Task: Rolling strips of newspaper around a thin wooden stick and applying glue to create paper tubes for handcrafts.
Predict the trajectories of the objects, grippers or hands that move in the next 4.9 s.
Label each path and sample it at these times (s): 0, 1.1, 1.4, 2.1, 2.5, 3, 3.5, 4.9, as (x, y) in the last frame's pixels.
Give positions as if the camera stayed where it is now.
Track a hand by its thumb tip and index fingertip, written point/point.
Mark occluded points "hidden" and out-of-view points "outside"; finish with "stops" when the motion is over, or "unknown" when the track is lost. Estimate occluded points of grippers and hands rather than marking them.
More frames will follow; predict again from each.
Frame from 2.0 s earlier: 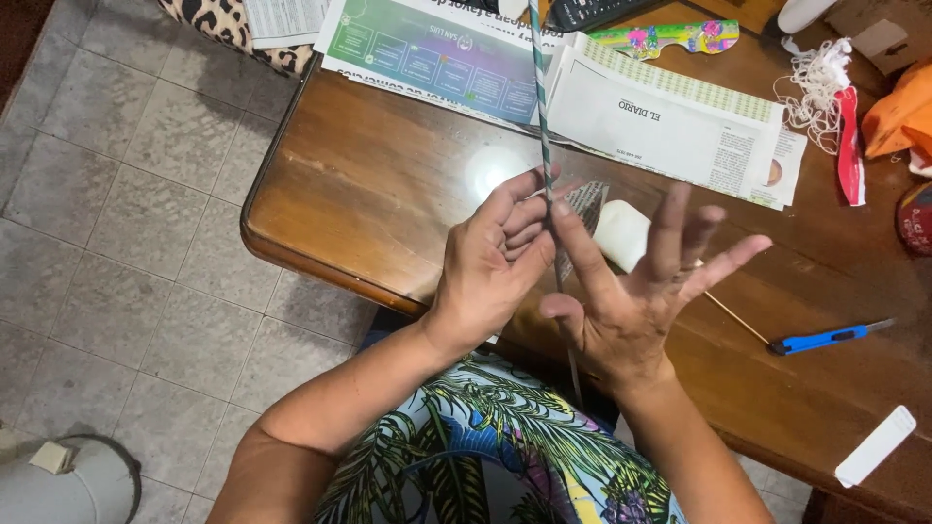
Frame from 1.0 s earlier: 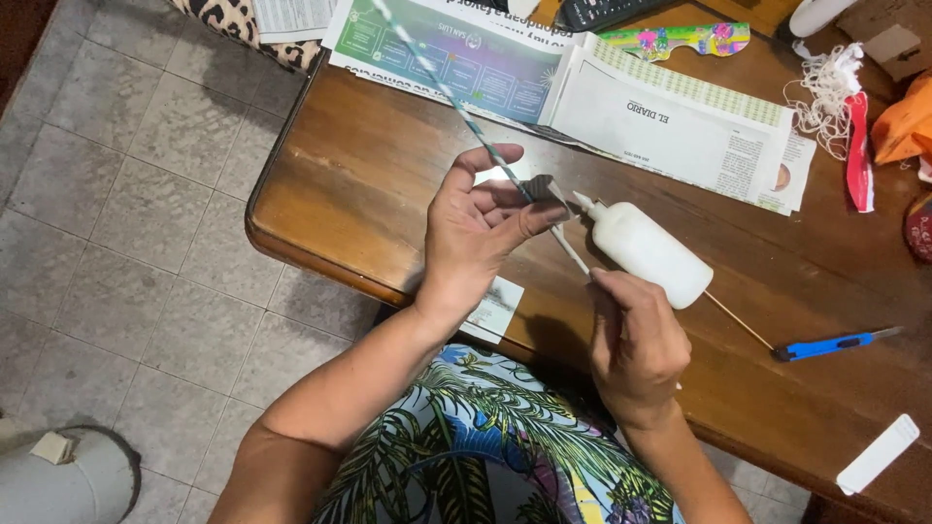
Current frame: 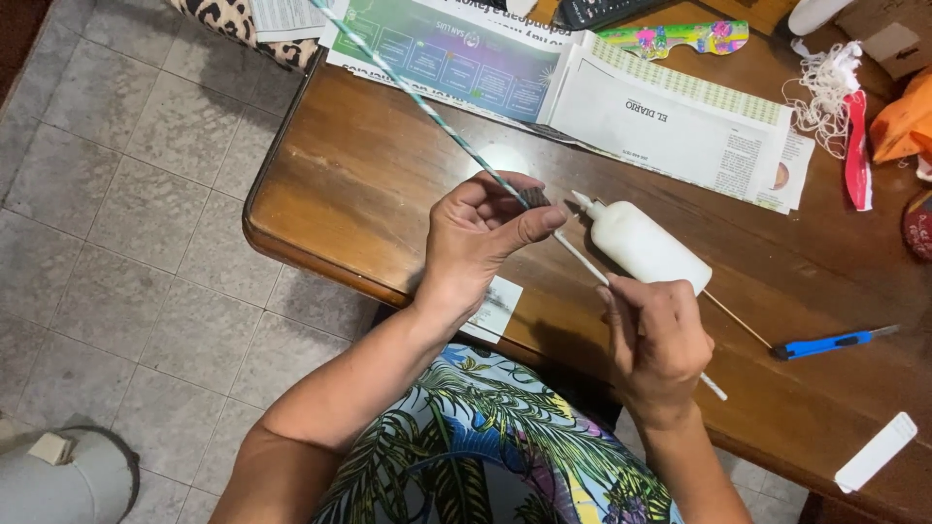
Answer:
green and white rolled paper tube: (486, 166) (488, 171) (491, 172) (530, 167) (529, 167) (529, 165) (528, 166) (524, 173)
left hand: (564, 212)/(538, 184) (551, 215)/(542, 209) (555, 219)/(549, 215) (580, 246)/(587, 228) (576, 251)/(585, 229) (577, 254)/(583, 230) (576, 250)/(581, 226) (561, 248)/(570, 233)
right hand: (609, 287)/(612, 279) (613, 304)/(608, 276) (612, 299)/(608, 295) (601, 314)/(599, 297) (606, 308)/(586, 306) (599, 320)/(597, 312) (600, 318)/(591, 315) (604, 334)/(573, 340)

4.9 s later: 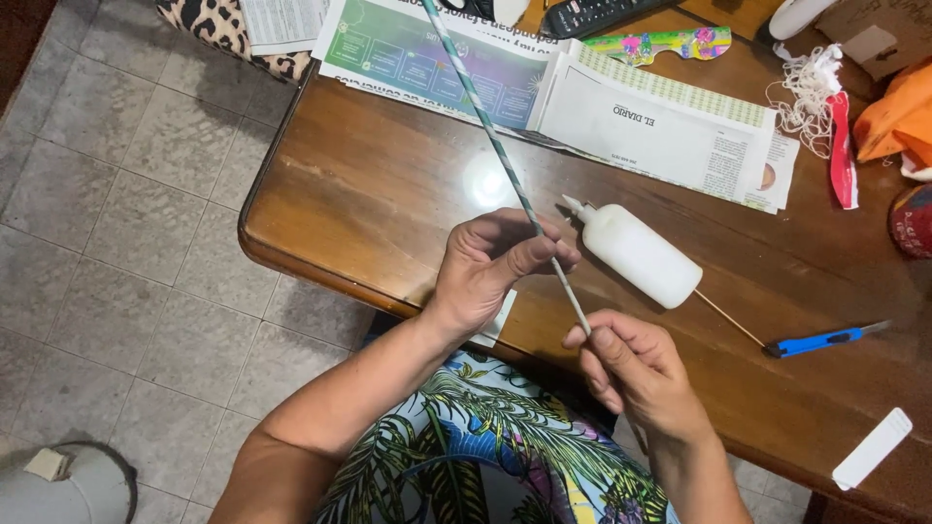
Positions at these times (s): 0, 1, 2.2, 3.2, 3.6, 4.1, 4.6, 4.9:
green and white rolled paper tube: (513, 178) (520, 177) (515, 177) (456, 164) (451, 183) (425, 161) (578, 246) (568, 249)
left hand: (549, 250)/(558, 235) (542, 244)/(555, 232) (529, 215)/(548, 210) (461, 166)/(471, 169) (455, 191)/(476, 188) (378, 132)/(390, 121) (527, 236)/(533, 225) (530, 241)/(530, 231)
right hand: (596, 334)/(566, 341) (597, 338)/(574, 346) (607, 326)/(586, 318) (629, 302)/(637, 296) (594, 337)/(579, 348) (644, 320)/(650, 310) (911, 339)/outside (916, 349)/(925, 332)

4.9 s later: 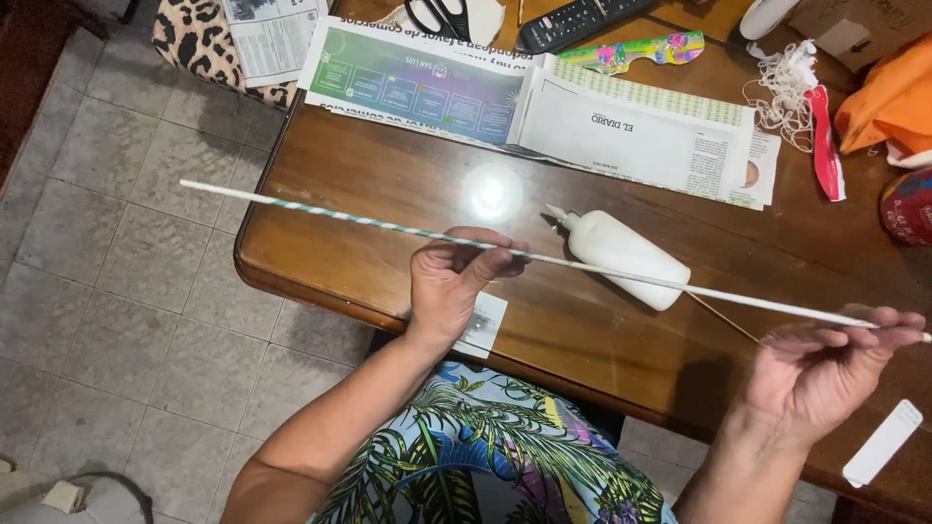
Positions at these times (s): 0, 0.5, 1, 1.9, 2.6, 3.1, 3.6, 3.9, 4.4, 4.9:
green and white rolled paper tube: (550, 259) (465, 244) (506, 133) outside outside outside hidden hidden hidden hidden
white glue bottle: (626, 258) (626, 258) (626, 258) (626, 258) (626, 258) (626, 258) (626, 258) (626, 258) (664, 237) (768, 276)
newspaper strip with green and purple advert: (526, 103) (526, 103) (526, 103) (526, 103) (526, 103) (526, 103) (526, 103) (526, 103) (505, 83) (521, 148)
left hand: (507, 254)/(508, 244) (500, 256)/(490, 244) (453, 116)/(450, 95) (521, 227)/(514, 228) (510, 233)/(509, 217) (514, 229)/(519, 208) (534, 187)/(541, 181) (530, 142)/(556, 102) (512, 122)/(519, 112) (527, 161)/(531, 151)
right hand: (907, 340)/(913, 322) (798, 296)/(804, 294) (614, 324)/(612, 298) outside outside outside outside (690, 72)/(666, 116) (677, 271)/(718, 230) (688, 312)/(749, 288)

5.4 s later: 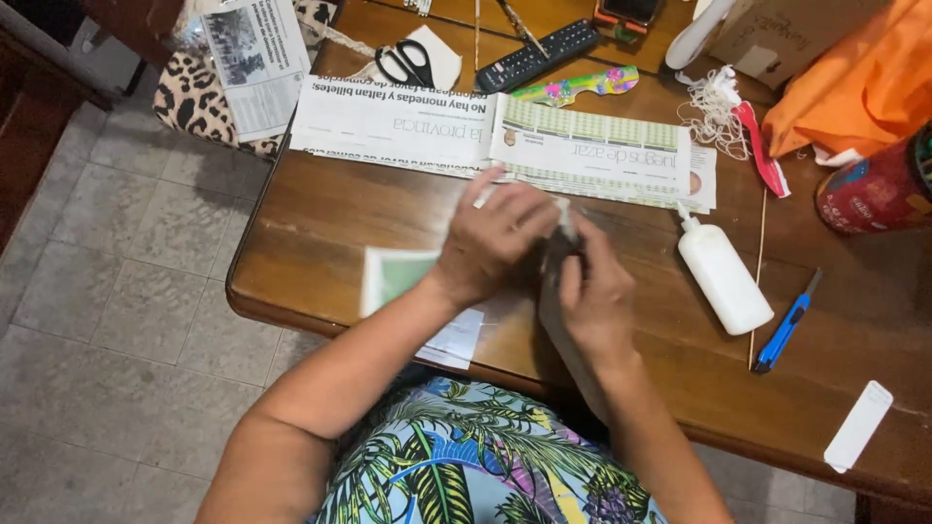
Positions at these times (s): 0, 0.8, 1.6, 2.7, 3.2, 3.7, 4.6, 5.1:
newspaper strip with green and purple advert: (553, 233) (519, 181) (512, 354) (429, 256) (429, 256) (429, 256) (411, 248) (392, 248)
thin wooden stick: (760, 262) (760, 262) (760, 262) (760, 262) (760, 262) (760, 262) (753, 255) (671, 288)
left hand: (549, 216)/(553, 213) (617, 362)/(700, 353) (494, 405)/(547, 308) (411, 275)/(412, 227) unknown
right hand: (579, 263)/(579, 215) (447, 381)/(425, 350) (637, 372)/(645, 317) (747, 382)/(755, 364) unknown

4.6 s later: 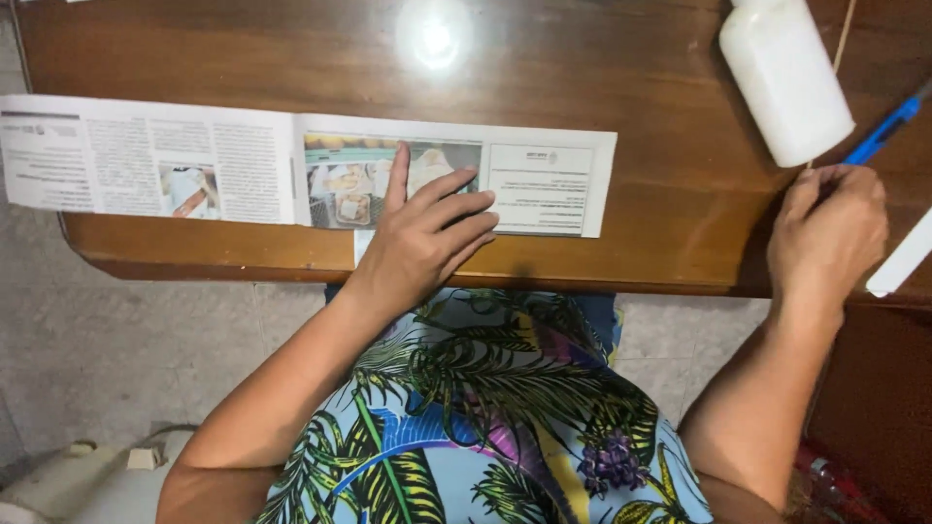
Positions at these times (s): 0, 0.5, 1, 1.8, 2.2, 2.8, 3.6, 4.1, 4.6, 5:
white glue bottle: (785, 76) (785, 76) (785, 76) (785, 76) (778, 82) (830, 94) stops
newspaper strip with green and purple advert: (300, 170) (277, 169) (283, 167) (309, 168) (318, 170) stops
thin wooden stick: (843, 44) (713, 123) (600, 191) (633, 202) (607, 198) (598, 212) (584, 222) stops
left hand: (494, 233)/(494, 221) (508, 261)/(530, 241) (522, 251)/(525, 239) (529, 245)/(527, 219) (525, 237)/(535, 225) (516, 226)/(537, 223) (528, 227)/(526, 225) (526, 232)/(537, 192) (514, 228)/(521, 177) (508, 237)/(523, 195)
right hand: (817, 174)/(826, 181) (744, 191)/(742, 204) (701, 189)/(693, 189) (556, 257)/(560, 231) (708, 157)/(719, 126) (662, 199)/(673, 182) (576, 238)/(586, 221) (591, 213)/(591, 215) stops

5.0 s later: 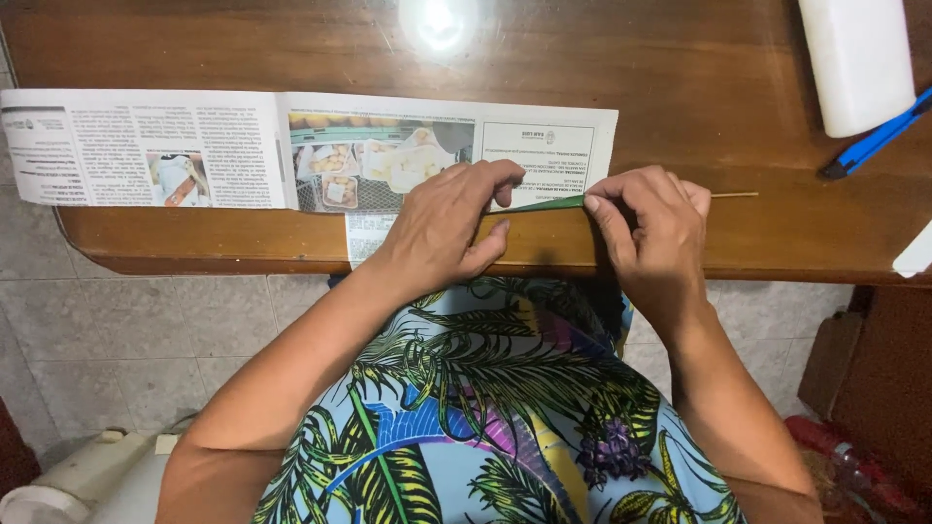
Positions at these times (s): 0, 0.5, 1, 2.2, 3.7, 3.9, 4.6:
left hand: (504, 222)/(518, 177) (526, 230)/(535, 214) (541, 210)/(536, 198) (544, 208)/(544, 204) (525, 229)/(539, 222) (525, 228)/(540, 218) (530, 223)/(543, 177)
right hand: (588, 194)/(589, 200) (581, 195)/(587, 194) (625, 196)/(630, 186) (575, 202)/(589, 199) (579, 189)/(613, 208) (580, 192)/(607, 207) (532, 242)/(547, 194)

